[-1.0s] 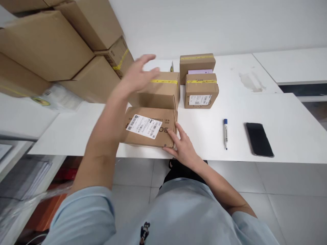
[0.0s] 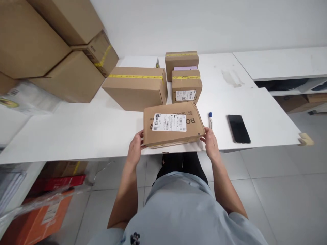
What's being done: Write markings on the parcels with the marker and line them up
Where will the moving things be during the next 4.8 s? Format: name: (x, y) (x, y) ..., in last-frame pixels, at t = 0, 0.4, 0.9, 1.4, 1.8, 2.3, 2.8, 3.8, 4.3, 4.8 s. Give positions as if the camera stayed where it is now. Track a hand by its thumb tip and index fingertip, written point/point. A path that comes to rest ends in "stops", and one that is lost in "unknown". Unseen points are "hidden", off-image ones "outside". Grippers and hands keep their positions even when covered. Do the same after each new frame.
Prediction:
brown cardboard parcel with shipping label and black lettering: (173, 125) (171, 127) (174, 126) (170, 124) (169, 124) (165, 122) (168, 120) (172, 112) stops
white marker with blue cap: (211, 121) (211, 121) (211, 121) (211, 121) (211, 121) (211, 121) (212, 121) (230, 122) (213, 119) (206, 122)
left hand: (138, 133)/(146, 130) (147, 138)/(146, 129) (149, 141)/(145, 131) (144, 140)/(141, 129) (144, 139)/(140, 129) (141, 129)/(136, 119) (198, 141)/(191, 122) (184, 138)/(186, 135) (183, 137)/(183, 138) (185, 138)/(180, 140)
right hand: (209, 130)/(200, 126) (203, 134)/(201, 124) (204, 136)/(207, 126) (197, 140)/(203, 127) (195, 141)/(199, 129) (194, 145)/(195, 134) (209, 124)/(214, 125) (209, 119)/(205, 122) (198, 122)/(193, 127) (190, 127)/(187, 131)

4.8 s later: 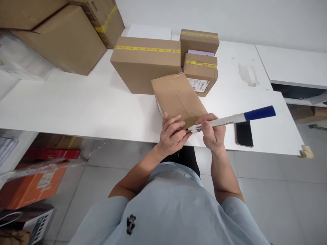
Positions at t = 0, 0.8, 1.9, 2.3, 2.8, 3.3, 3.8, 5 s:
white marker with blue cap: (232, 120) (241, 112) (222, 122) stops
black smartphone: (244, 133) (244, 133) (242, 126) (232, 129) (205, 136) (195, 142) (193, 140) (229, 128)
right hand: (201, 122)/(196, 126) (226, 110)/(223, 118) (233, 129)/(249, 128) unknown

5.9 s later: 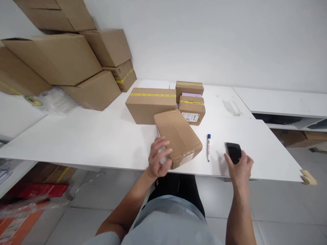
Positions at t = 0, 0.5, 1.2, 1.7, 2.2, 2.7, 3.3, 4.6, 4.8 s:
brown cardboard parcel with shipping label and black lettering: (178, 137) (176, 140) (180, 137) (192, 127) (200, 125) stops
large cardboard parcel with yellow tape stripe: (150, 104) (150, 104) (150, 104) (150, 104) (150, 104) (150, 104) (142, 99) (137, 144) (134, 147)
white marker with blue cap: (208, 147) (208, 147) (208, 147) (208, 147) (208, 147) (216, 146) (224, 145) (174, 154) (175, 160)
black smartphone: (234, 153) (239, 159) stops
left hand: (170, 159)/(172, 151) (151, 125)/(154, 125) (150, 139)/(152, 138) (165, 140)/(165, 135) (177, 135)/(175, 128) (150, 109)/(142, 104) (115, 104)/(118, 106) (94, 139)/(109, 139) (100, 131)/(100, 130)
right hand: (225, 154)/(241, 150) (178, 170)/(204, 149) (194, 156)/(205, 134) (206, 141)/(211, 129) (210, 137)/(218, 126) (210, 135)/(219, 126) (224, 151)/(226, 151) (173, 155)/(172, 144) (172, 162)/(169, 151)

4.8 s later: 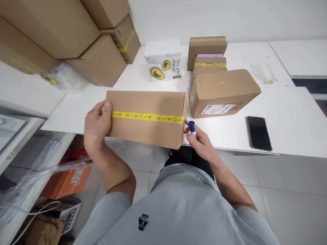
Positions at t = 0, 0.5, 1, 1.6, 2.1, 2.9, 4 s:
large cardboard parcel with yellow tape stripe: (147, 118) (155, 110) (158, 101) (152, 99) (152, 97) (152, 97) (154, 100)
white marker with blue cap: (193, 129) (217, 130) (226, 129) hidden (147, 107) (144, 107) (207, 131)
left hand: (110, 102)/(111, 103) (180, 135)/(182, 124) (167, 131)/(170, 127) (160, 124)/(162, 122) (163, 122)/(164, 122) stops
right hand: (186, 133)/(182, 123) (208, 126)/(202, 125) (227, 126)/(226, 122) (178, 103)/(175, 99) (170, 109)/(171, 111) (165, 113)/(170, 114) (216, 135)/(219, 136)

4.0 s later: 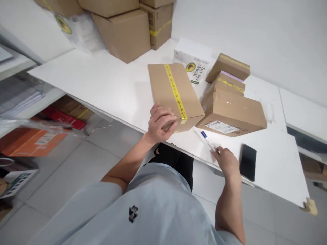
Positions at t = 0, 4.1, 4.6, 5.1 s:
white marker with blue cap: (211, 144) hidden hidden (204, 149)
black smartphone: (248, 162) (184, 128) (183, 128) (227, 141)
right hand: (212, 150)/(214, 152) (170, 138)/(194, 125) (170, 138)/(193, 124) (212, 144)/(232, 142)

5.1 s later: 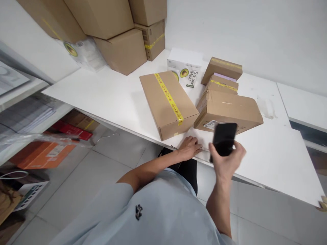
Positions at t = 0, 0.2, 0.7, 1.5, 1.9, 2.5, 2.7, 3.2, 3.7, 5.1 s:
large cardboard parcel with yellow tape stripe: (169, 103) (169, 103) (169, 103) (169, 103) (145, 98) (117, 82) (115, 79) (108, 74) (119, 72) (122, 74)
white marker with blue cap: (204, 150) (207, 150) (204, 147) (208, 137) (178, 110) (189, 58) (189, 62) (177, 67) (174, 95) (201, 130)
black smartphone: (223, 140) (254, 157) (256, 159) (256, 163) stops
white Super Meal box with avocado picture: (185, 69) (185, 69) (185, 69) (185, 69) (185, 69) (176, 69) (177, 69) (166, 82) (159, 105) (167, 124)
left hand: (201, 151)/(201, 146) (198, 150)/(200, 147) (198, 149)/(199, 147) (146, 117)/(151, 104) (152, 128)/(152, 107) (132, 100)/(128, 88) (130, 97)/(126, 86) (80, 77)/(88, 81) (91, 70)/(96, 68) (171, 173)/(175, 136)
right hand: (209, 143)/(230, 140) (237, 154)/(258, 159) (244, 155)/(260, 160) (198, 136)/(200, 132) (171, 104)/(173, 111) (184, 68)/(193, 59) (184, 70)/(191, 63) (173, 72)/(181, 66) (166, 97)/(178, 98) (193, 129)/(193, 125)

